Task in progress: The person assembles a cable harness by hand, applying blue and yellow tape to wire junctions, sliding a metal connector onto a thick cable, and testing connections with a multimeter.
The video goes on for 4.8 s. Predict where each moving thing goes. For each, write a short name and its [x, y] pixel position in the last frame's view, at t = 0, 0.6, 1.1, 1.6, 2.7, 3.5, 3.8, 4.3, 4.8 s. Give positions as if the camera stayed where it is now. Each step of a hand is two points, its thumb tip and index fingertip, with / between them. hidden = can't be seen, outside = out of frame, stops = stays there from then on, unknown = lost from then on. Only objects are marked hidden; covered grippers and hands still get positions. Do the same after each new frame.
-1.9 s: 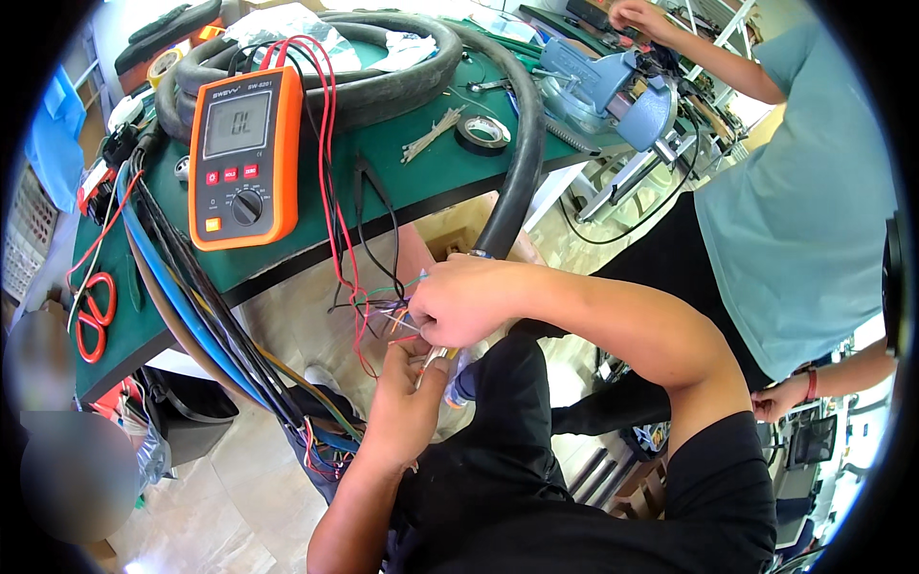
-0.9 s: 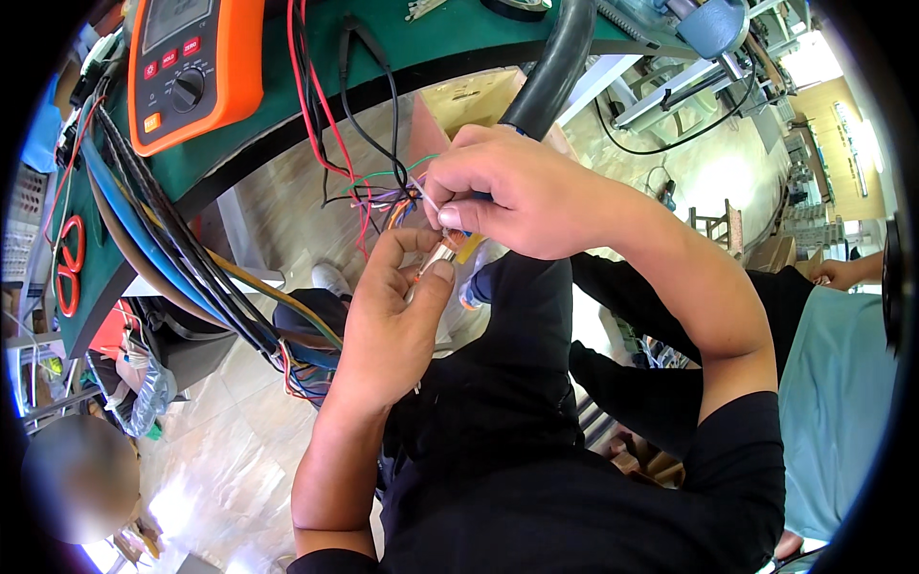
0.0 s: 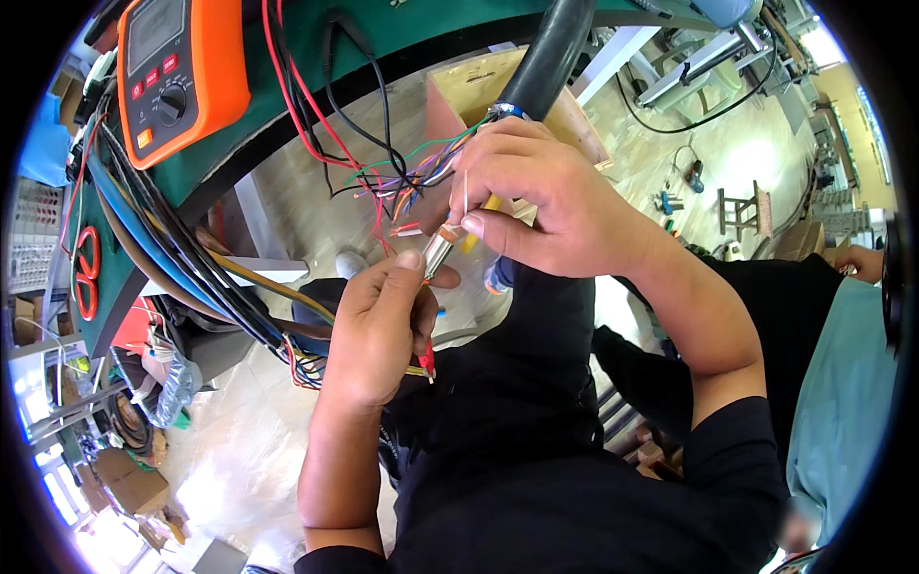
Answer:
thick black cable with blue-taped end: [546, 65] [547, 76] [546, 76] [536, 79] stops
thin wire strand: [465, 191] [461, 193] [466, 198] [472, 242] [454, 239] hidden hidden hidden hidden
left hand: [412, 250]/[449, 281] [426, 260]/[427, 276] [422, 250]/[440, 278] [427, 254]/[440, 283] [442, 256]/[429, 267] [422, 250]/[428, 270] [435, 265]/[416, 259] [416, 201]/[435, 233] [432, 199]/[444, 235]
right hand: [478, 219]/[477, 217] [472, 223]/[479, 214] [471, 220]/[477, 214] [501, 255]/[509, 256] [467, 243]/[463, 263] [463, 233]/[461, 267] [456, 228]/[458, 268] [461, 231]/[481, 266] [456, 246]/[464, 265]

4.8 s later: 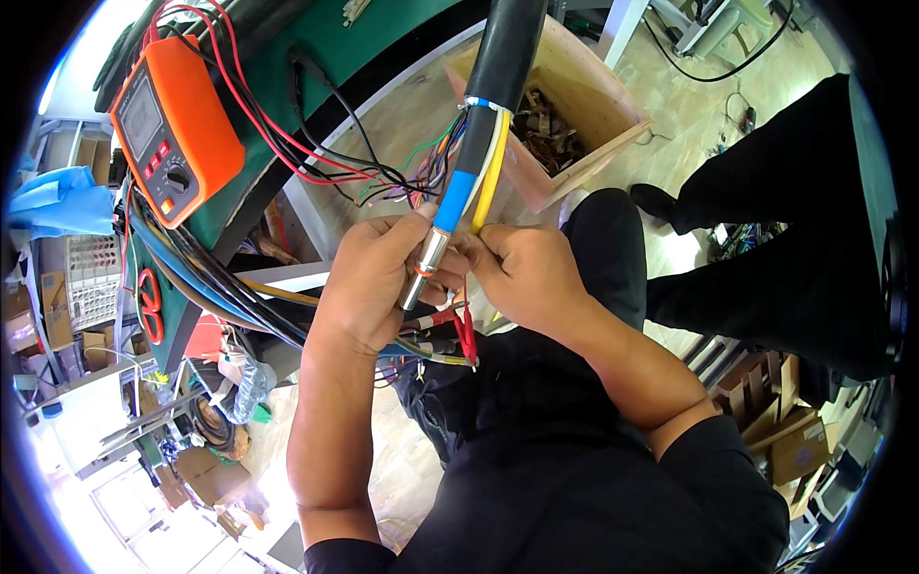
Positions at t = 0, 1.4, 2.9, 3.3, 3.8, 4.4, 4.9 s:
thick black cable with blue-taped end: [507, 57] [492, 34] [489, 22] [524, 32] [504, 49] [511, 34] [511, 15]
silver metal connector: [429, 257] [446, 230] [442, 237] [431, 235] [418, 233] [434, 232] [435, 223]
thin wire strand: hidden [422, 206] [393, 169] hidden hidden hidden hidden
left hand: [426, 206]/[450, 236] [445, 242]/[437, 256] [451, 249]/[419, 249] [453, 247]/[436, 227] [430, 241]/[420, 222] [443, 248]/[433, 221] [441, 239]/[432, 212]
right hand: [464, 245]/[481, 260] [393, 179]/[411, 181] [396, 172]/[416, 194] [386, 187]/[404, 198] [621, 332]/[614, 314] [436, 227]/[471, 235] [447, 209]/[465, 230]

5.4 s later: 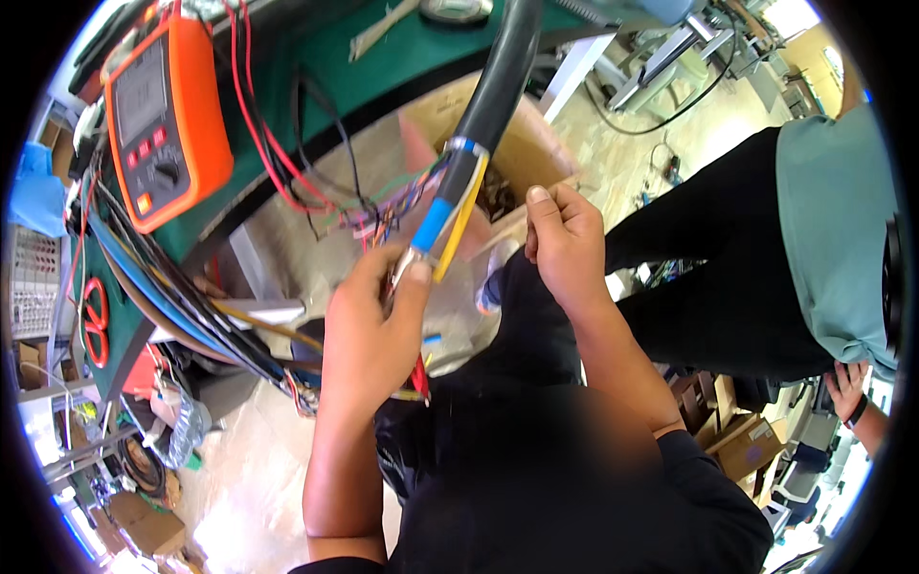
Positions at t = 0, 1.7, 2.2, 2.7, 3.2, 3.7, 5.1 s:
thick black cable with blue-taped end: [495, 93] [491, 103] [486, 103] [489, 105] [487, 110] [485, 120] [495, 121]
gray utility knife: [582, 11] [516, 290] [496, 279] [494, 274] [494, 277] [492, 289] [505, 289]
left hand: [418, 269]/[409, 264] [418, 270]/[405, 269] [430, 276]/[409, 265] [450, 280]/[411, 263] [444, 279]/[409, 264] [445, 279]/[411, 276] [467, 271]/[442, 244]
right hand: [532, 188]/[533, 222] [536, 314]/[517, 264] [542, 295]/[502, 250] [556, 276]/[498, 244] [525, 304]/[530, 231] [510, 321]/[541, 285] [521, 325]/[540, 271]

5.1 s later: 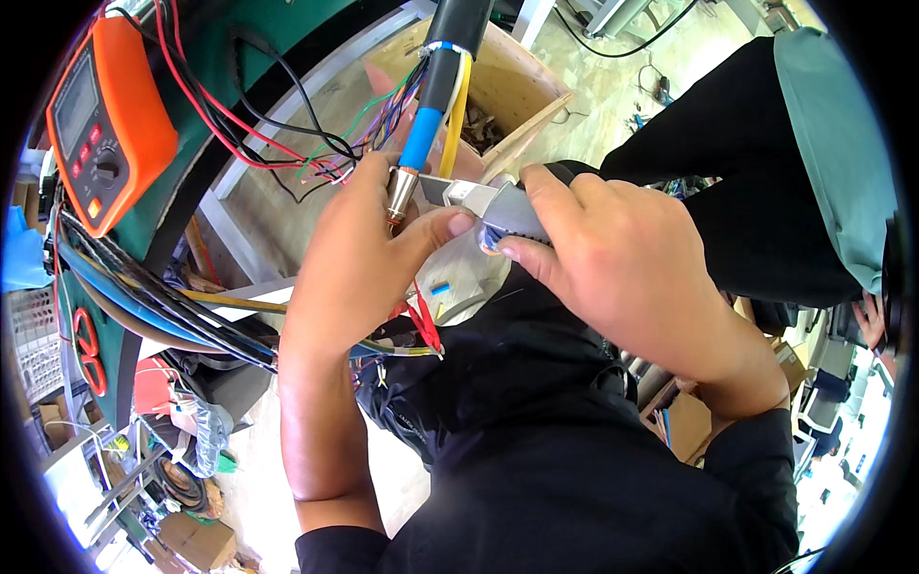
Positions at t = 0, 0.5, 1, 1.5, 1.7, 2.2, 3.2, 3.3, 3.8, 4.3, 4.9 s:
thick black cable with blue-taped end: [459, 23] [466, 9] [462, 13] [464, 0] [470, 5] [463, 7] [462, 3] stops
silver metal connector: [401, 194] [401, 192] [395, 210] [395, 212] [405, 207] [394, 220] [377, 204] [378, 203] [381, 211] [389, 209] [393, 206]
gray utility knife: [505, 208] outside outside outside hidden hidden hidden hidden hidden outside outside
left hand: [457, 196]/[423, 173] [385, 190]/[411, 220] [413, 209]/[404, 227] [416, 202]/[398, 212] [376, 174]/[392, 187] [360, 249]/[374, 259] [355, 249]/[398, 246] [352, 250]/[399, 246] [336, 269]/[393, 261] [357, 277]/[410, 266] [370, 284]/[415, 274]
right hand: [531, 252]/[544, 184] outside outside outside outside [547, 136]/[533, 125] [506, 308]/[497, 297] [505, 305]/[496, 294] [507, 301]/[497, 290] [507, 299]/[496, 288] [501, 307]/[488, 285]

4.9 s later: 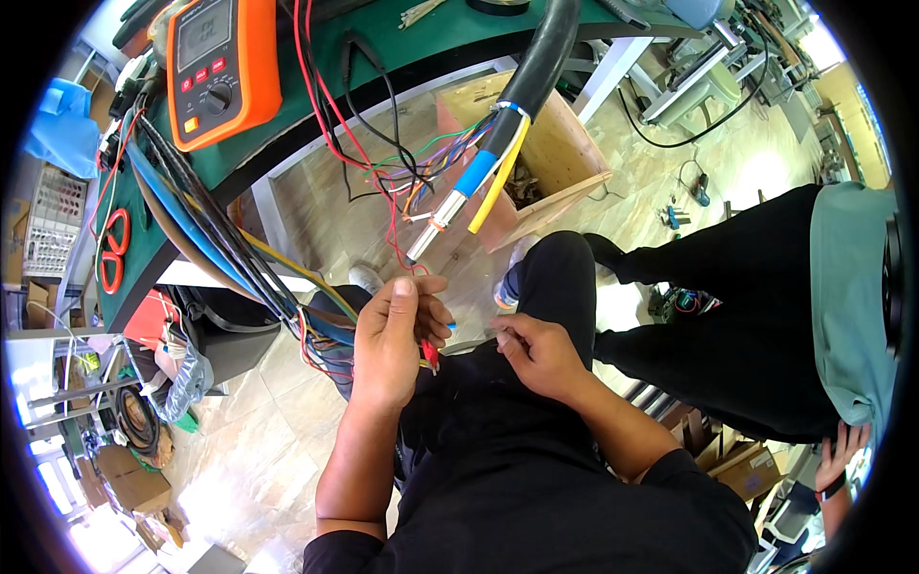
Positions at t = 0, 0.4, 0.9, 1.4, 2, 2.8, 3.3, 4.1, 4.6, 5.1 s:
thick black cable with blue-taped end: [538, 69] [541, 68] [555, 20] [555, 27] [555, 34] [556, 29] [556, 28] [559, 30] [557, 30] [553, 38]
left hand: [401, 279]/[439, 285] [403, 257]/[437, 261] [409, 255]/[440, 264] unknown
right hand: [502, 340]/[496, 318] [474, 286]/[466, 218] [473, 281]/[465, 212] [469, 282]/[461, 215] [473, 284]/[461, 214] [469, 275]/[460, 219] [464, 273]/[460, 214] [503, 290]/[497, 271] [476, 278]/[472, 207] [494, 279]/[486, 242]

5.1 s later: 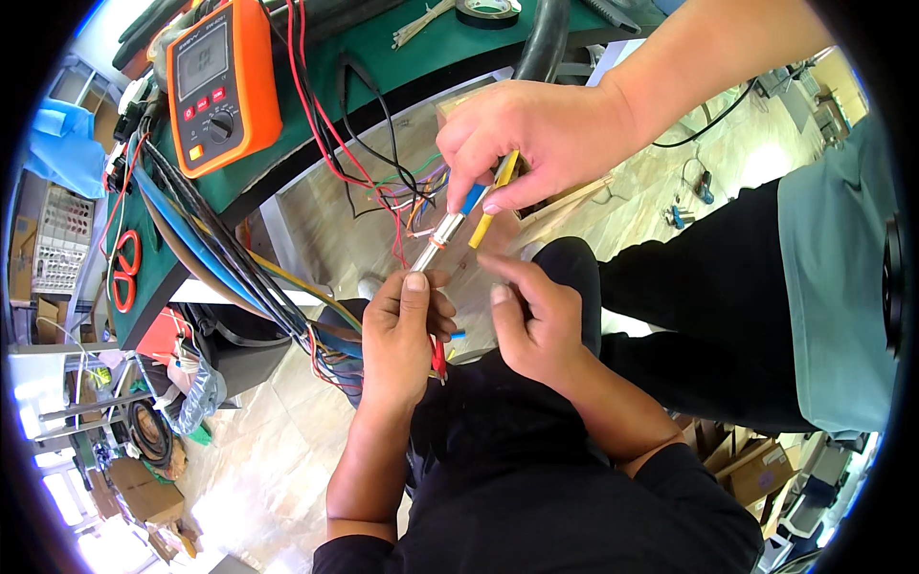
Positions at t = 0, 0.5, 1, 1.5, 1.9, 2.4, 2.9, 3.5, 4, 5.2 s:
thick black cable with blue-taped end: [541, 50] [541, 47] [540, 45] [542, 48] [546, 46] [546, 47] [471, 170] [504, 101] [518, 92] [490, 98]
left hand: [413, 271]/[443, 280] [394, 270]/[436, 277] [405, 270]/[436, 274] [440, 260]/[429, 253] [452, 232]/[432, 227] [448, 231]/[441, 239] [454, 227]/[441, 234] [453, 226]/[441, 240] [457, 238]/[440, 218] [422, 220]/[445, 228]
right hand: [494, 291]/[486, 255] [511, 317]/[502, 303] [521, 318]/[512, 304] [525, 316]/[514, 303] [539, 189]/[528, 182] [482, 201]/[449, 186] [485, 195]/[464, 189] [468, 117]/[468, 131] [472, 118]/[467, 132] [462, 121]/[452, 156]

